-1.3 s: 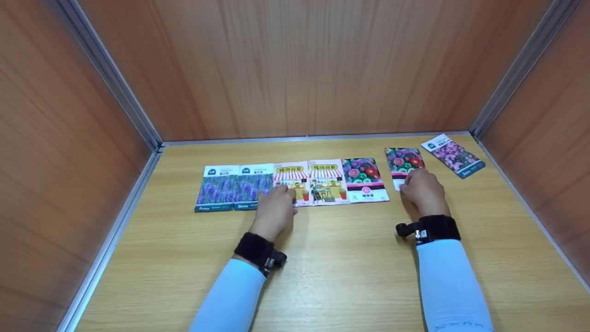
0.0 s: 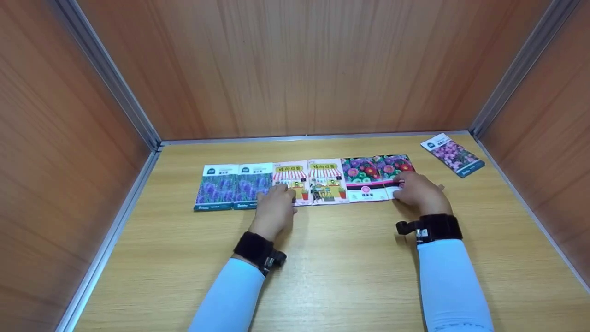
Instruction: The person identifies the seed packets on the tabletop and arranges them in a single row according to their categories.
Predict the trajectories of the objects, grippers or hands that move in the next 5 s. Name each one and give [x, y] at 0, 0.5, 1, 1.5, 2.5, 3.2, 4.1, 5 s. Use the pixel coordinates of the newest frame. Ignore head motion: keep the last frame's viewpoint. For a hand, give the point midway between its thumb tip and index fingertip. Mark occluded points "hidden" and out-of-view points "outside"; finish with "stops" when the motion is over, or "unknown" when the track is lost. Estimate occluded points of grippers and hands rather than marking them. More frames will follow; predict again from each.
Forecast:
pink-purple flower seed packet with white top: [453, 155] [453, 155] [453, 155] [453, 154] [444, 164] [436, 170] [433, 172] hidden
right hand: [390, 188] [390, 188] [399, 172] [439, 165] [447, 180] [433, 180] [428, 181] unknown

